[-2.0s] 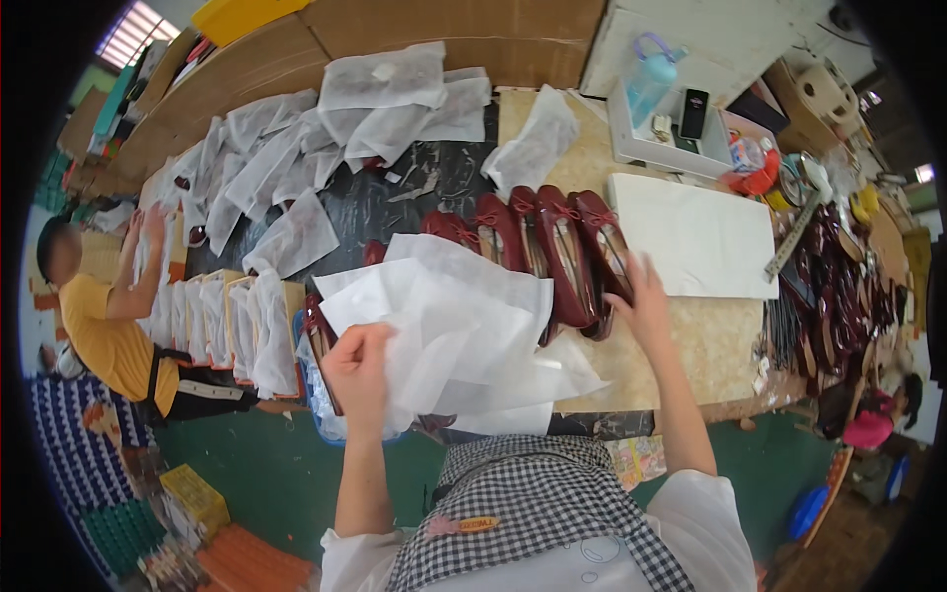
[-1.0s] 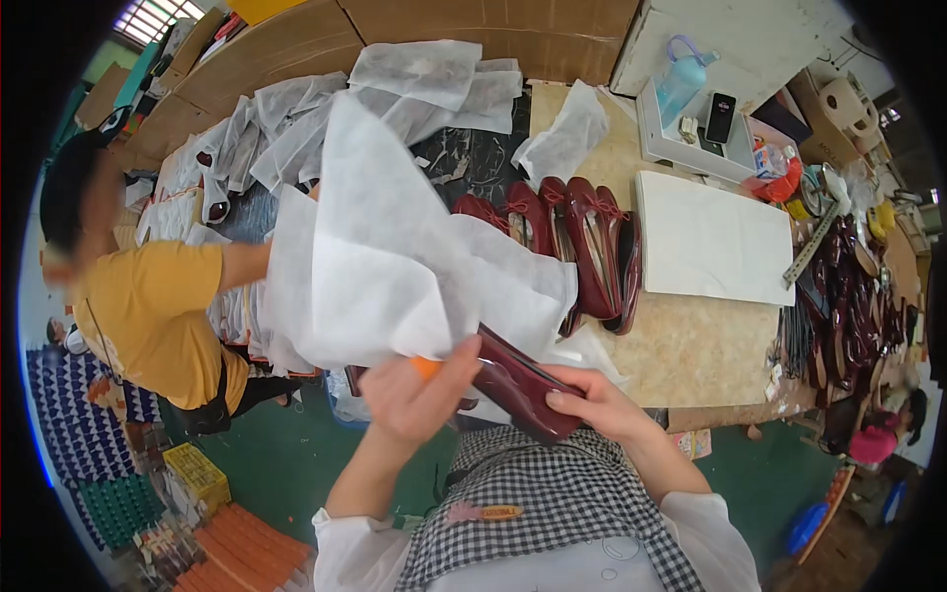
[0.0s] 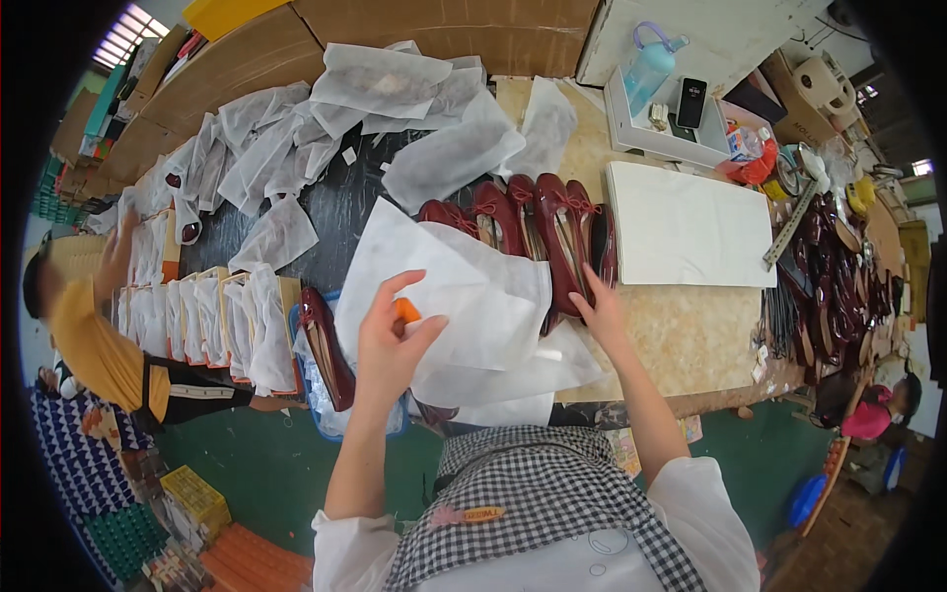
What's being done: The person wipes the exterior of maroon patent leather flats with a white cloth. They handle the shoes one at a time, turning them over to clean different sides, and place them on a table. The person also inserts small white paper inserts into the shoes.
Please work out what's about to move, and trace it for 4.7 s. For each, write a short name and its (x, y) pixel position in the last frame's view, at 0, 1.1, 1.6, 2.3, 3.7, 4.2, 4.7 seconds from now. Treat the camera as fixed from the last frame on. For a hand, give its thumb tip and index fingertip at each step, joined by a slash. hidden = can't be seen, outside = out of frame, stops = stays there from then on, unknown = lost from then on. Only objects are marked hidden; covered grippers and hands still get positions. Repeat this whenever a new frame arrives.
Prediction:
maroon patent flat: (562, 244) (471, 317) (472, 69) (498, 104) stops
white fabric shoe bag: (444, 289) (462, 298) (471, 69) (498, 104) stops
white fabric shoe bag: hidden hidden (459, 293) (449, 284) (465, 114) (429, 124) (429, 124)
white fabric shoe bag: hidden hidden hidden hidden (458, 307) (499, 351) (510, 371)
left hand: (436, 321)/(423, 281) (526, 401)/(546, 387) (539, 323)/(512, 307) (504, 335)/(481, 332) (511, 360)/(507, 310) (460, 347)/(486, 331) (449, 382)/(455, 366)
right hand: (587, 289)/(591, 271) (534, 378)/(518, 356) (509, 348)/(515, 339) (483, 384)/(484, 369) (507, 194)/(496, 160) (567, 313)/(554, 269) (497, 365)/(497, 349)

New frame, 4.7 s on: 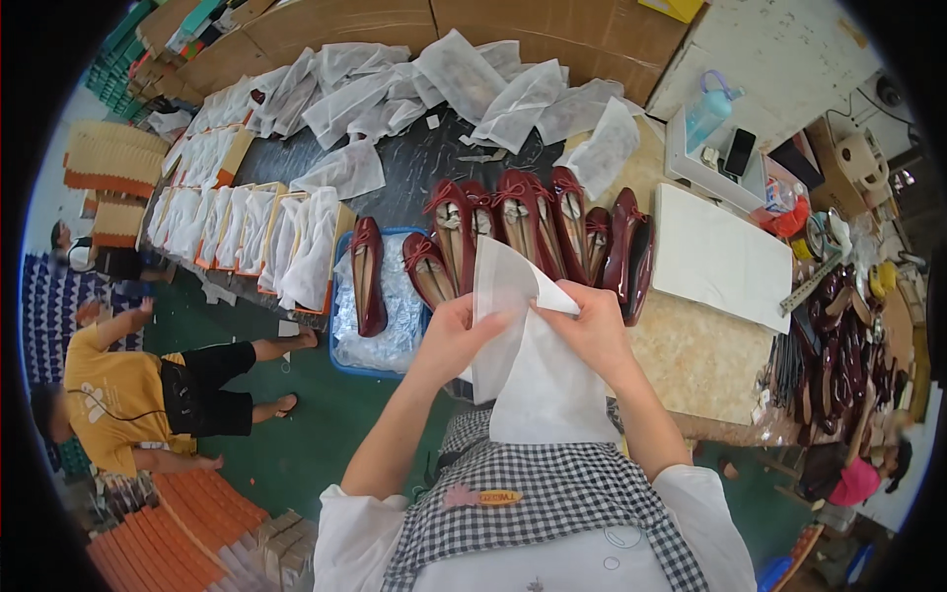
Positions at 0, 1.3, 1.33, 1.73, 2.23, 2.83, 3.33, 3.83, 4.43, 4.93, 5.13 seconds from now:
maroon patent flat: (571, 222) (532, 263) (535, 252) (527, 111) stops
maroon patent flat: (522, 219) (522, 219) (522, 219) (522, 219) (522, 219) (522, 219) (522, 219) (522, 219) (523, 237) (531, 383) (465, 323)
white fabric shoe bag: (533, 348) (527, 258) (530, 250) (527, 111) stops
white fabric shoe bag: hidden hidden hidden (584, 347) (628, 358) (518, 370) (463, 367) (477, 380) (449, 341) (453, 315) (451, 314)
left hand: (495, 310)/(501, 301) (565, 314)/(565, 291) (565, 321)/(571, 292) (555, 366)/(558, 350) (599, 367)/(608, 342) (477, 386)/(477, 359) (467, 368)/(474, 362) (489, 373)/(485, 356) (433, 359)/(428, 329) (495, 341)/(494, 314) (517, 388)/(512, 352)
right hand: (545, 301)/(546, 289) (604, 312)/(591, 289) (593, 282)/(577, 264) (608, 354)/(618, 349) (637, 358)/(634, 333) (519, 394)/(504, 377) (476, 389)/(494, 382) (497, 371)/(504, 368) (530, 286)/(544, 245) (601, 412)/(582, 369) (498, 332)/(490, 303)

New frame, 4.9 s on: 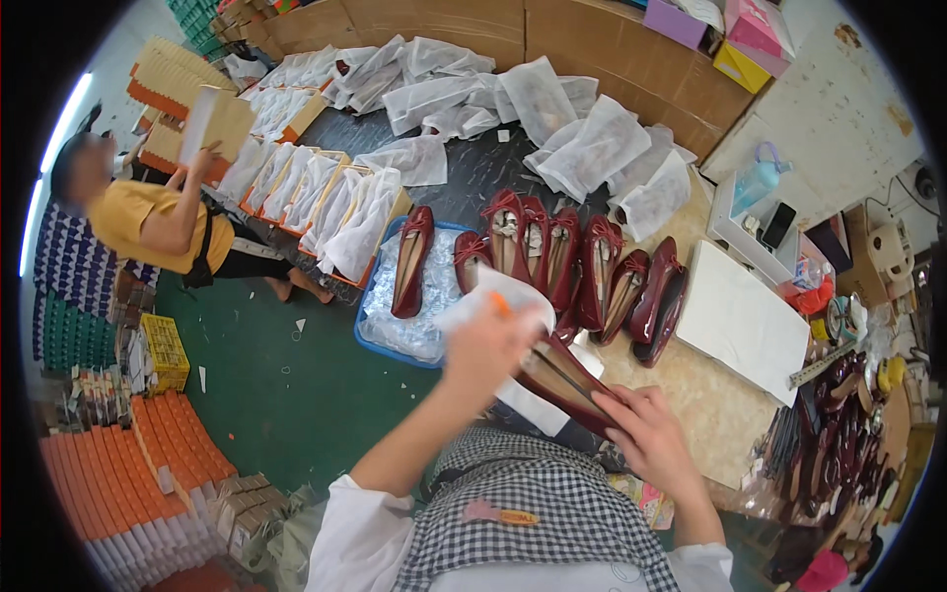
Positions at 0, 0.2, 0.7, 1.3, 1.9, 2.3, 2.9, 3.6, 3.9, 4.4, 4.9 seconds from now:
maroon patent flat: (562, 382) (511, 316) (374, 74) hidden hidden hidden hidden hidden hidden hidden hidden
maroon patent flat: (413, 262) (413, 262) (417, 247) (569, 243) (579, 247) stops
maroon patent flat: (664, 318) (664, 318) (664, 318) (664, 318) (664, 318) (664, 318) (664, 318) (652, 318) (647, 375) (614, 106) (651, 132)
white fabric shoe bag: (500, 306) (501, 305) (374, 74) hidden hidden hidden hidden hidden hidden hidden hidden
bunch of white fabric bags: (540, 403) (540, 403) (540, 403) (540, 403) (529, 368) (528, 368) (566, 380) (600, 352) (608, 335) (545, 283) (574, 309)
left hand: (532, 342)/(537, 317) (542, 390)/(549, 352) (421, 290)/(408, 282) (580, 282)/(564, 253) (554, 396)/(557, 380) (551, 380)/(543, 378) (553, 362)/(554, 368) (586, 325)/(578, 323) (599, 312)/(596, 306) (515, 282)/(514, 294) (557, 301)/(550, 300)
right hand: (612, 433)/(606, 386) (538, 333)/(533, 308) (553, 337)/(544, 325) (612, 414)/(606, 401) (623, 463)/(623, 451) (626, 460)/(629, 447) (573, 376)/(564, 374) (634, 346)/(643, 340) (663, 437)/(667, 420) (546, 295)/(540, 289) (628, 320)/(647, 306)

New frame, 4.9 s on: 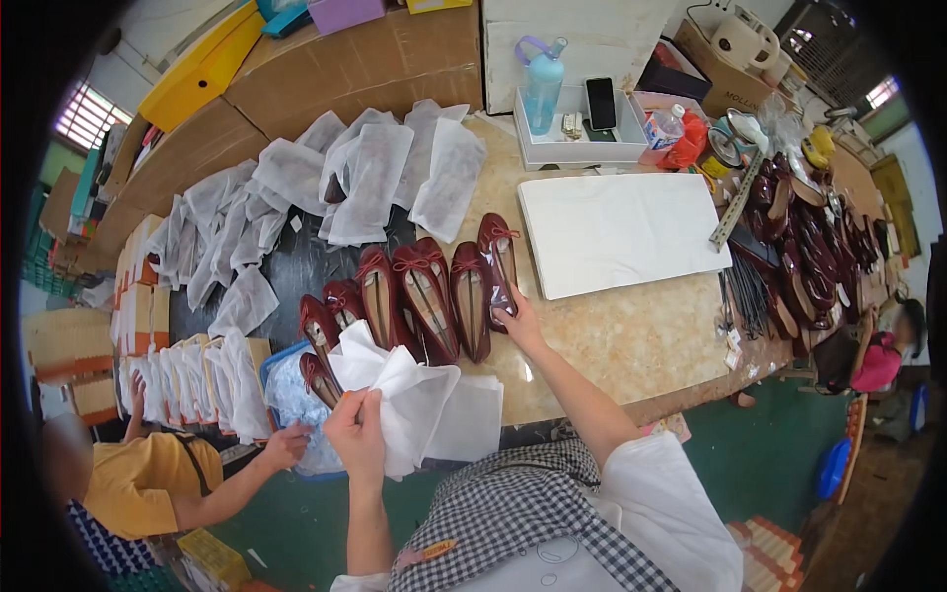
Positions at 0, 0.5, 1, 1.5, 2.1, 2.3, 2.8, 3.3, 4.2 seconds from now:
maroon patent flat: (426, 300) (426, 300) (426, 300) (429, 315) (519, 332) (518, 337) (236, 302) hidden hidden
maroon patent flat: (471, 302) (471, 302) (471, 302) (471, 302) (471, 302) (471, 302) (471, 302) (438, 297) hidden
bunch of white fabric bags: (388, 392) (385, 360) (373, 387) (381, 377) (366, 369) (351, 382) (324, 456) (347, 412) (324, 447)
left hand: (373, 393)/(370, 394) (387, 424)/(388, 420) (343, 374)/(349, 386) (347, 371)/(352, 380) (379, 400)/(376, 396) (383, 400)/(378, 393) (289, 473)/(303, 479) (340, 420)/(342, 418) (282, 461)/(288, 458)
right hand: (493, 312)/(505, 284) (416, 400)/(407, 391) (425, 377)/(421, 379) (456, 365)/(457, 343) (533, 372)/(536, 348) (544, 389)/(542, 358) (310, 428)/(301, 407) (456, 333)/(457, 297) outside

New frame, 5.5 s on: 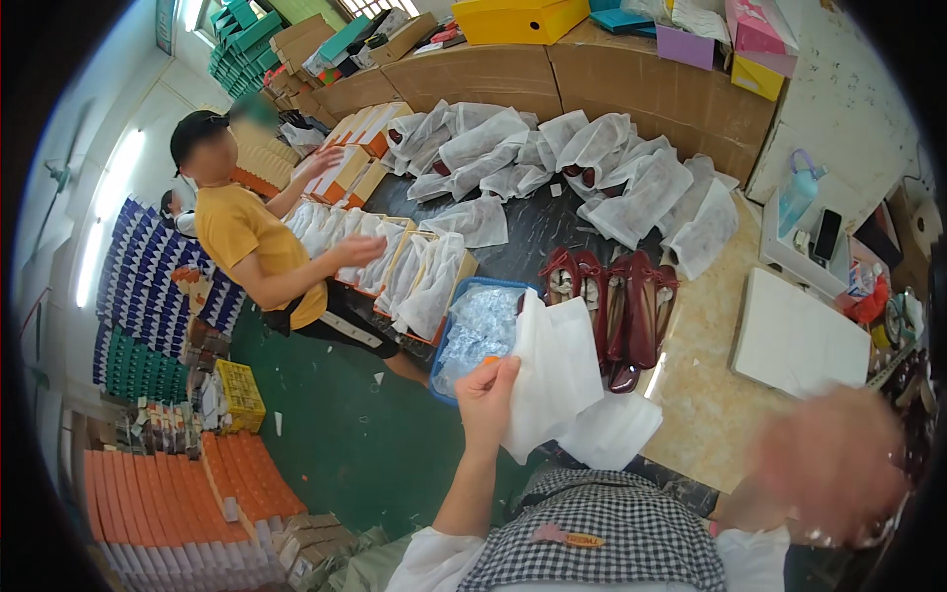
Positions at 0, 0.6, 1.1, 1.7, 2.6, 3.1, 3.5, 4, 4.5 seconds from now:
maroon patent flat: (639, 308) (643, 309) (662, 439) (492, 138) hidden hidden hidden hidden hidden
maroon patent flat: (535, 316) (535, 316) (535, 316) (535, 316) (463, 206) hidden hidden hidden hidden
maroon patent flat: (559, 278) (559, 278) (559, 278) (559, 278) (559, 278) (549, 346) (571, 447) (552, 170) (552, 170)
maroon patent flat: hidden hidden (597, 309) (597, 309) (597, 309) (597, 309) (597, 309) (597, 309) (592, 340)
bunch of white fabric bags: (550, 370) (575, 377) (605, 382) (514, 416) (478, 397) (462, 385) (510, 392) (509, 429) (496, 408)
left hand: (515, 366)/(519, 365) (544, 393)/(542, 391) (626, 425)/(631, 417) (419, 422)/(434, 439) (429, 398)/(437, 404) (444, 417)/(443, 415) (539, 427)/(539, 422) (451, 397)/(459, 413) (489, 384)/(489, 381)
right hand: (765, 450)/(727, 439) (631, 349)/(646, 326) (681, 467)/(670, 443) (555, 387)/(551, 386) (469, 363)/(467, 348) (569, 382)/(574, 348) (591, 450)/(583, 425) (516, 404)/(519, 401) (631, 388)/(622, 350)

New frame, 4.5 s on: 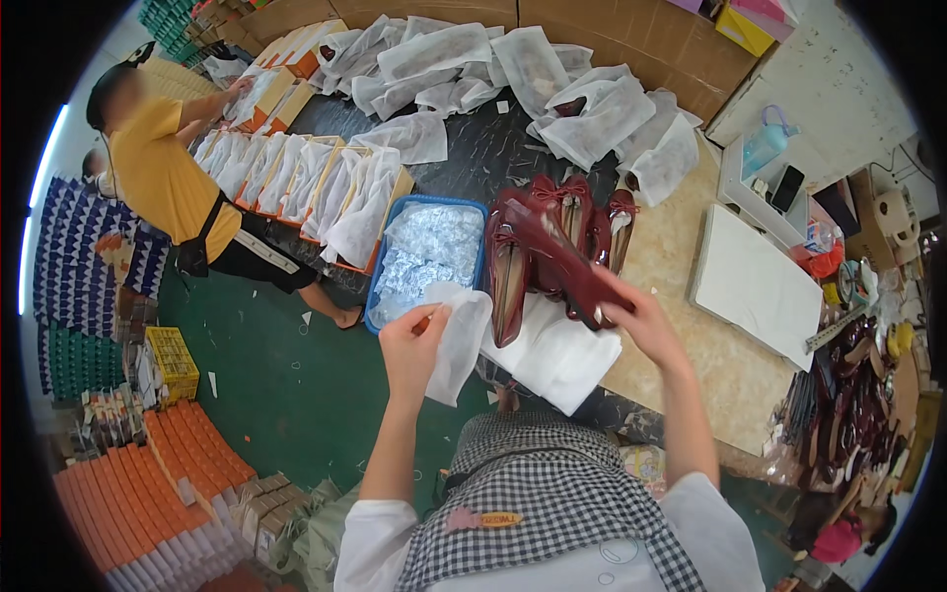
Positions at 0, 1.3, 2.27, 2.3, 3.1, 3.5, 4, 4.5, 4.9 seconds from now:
maroon patent flat: (506, 281) (506, 281) (506, 281) (506, 281) (506, 281) (526, 271) (544, 276) (588, 70) (588, 70)
maroon patent flat: (617, 232) (617, 232) (617, 232) (617, 232) (617, 232) (617, 232) (617, 232) (617, 232) (642, 256)
bunch of white fabric bags: (555, 355) (534, 346) (473, 384) (469, 384) (431, 371) (451, 349) (514, 324) (530, 316) (536, 307)
left hand: (444, 309)/(443, 306) (581, 373)/(579, 361) (449, 387)/(461, 398) (444, 388)/(457, 400) (391, 363)/(394, 379) (427, 348)/(416, 359) (543, 375)/(529, 384) (511, 298)/(502, 319) (528, 301)/(510, 312)
right hand: (605, 314)/(596, 271) (647, 397)/(640, 387) (484, 391)/(489, 383) (476, 394)/(479, 389) (489, 351)/(486, 346) (536, 330)/(548, 290) (575, 322)/(567, 301) (572, 314)/(569, 318) (648, 286)/(655, 267)

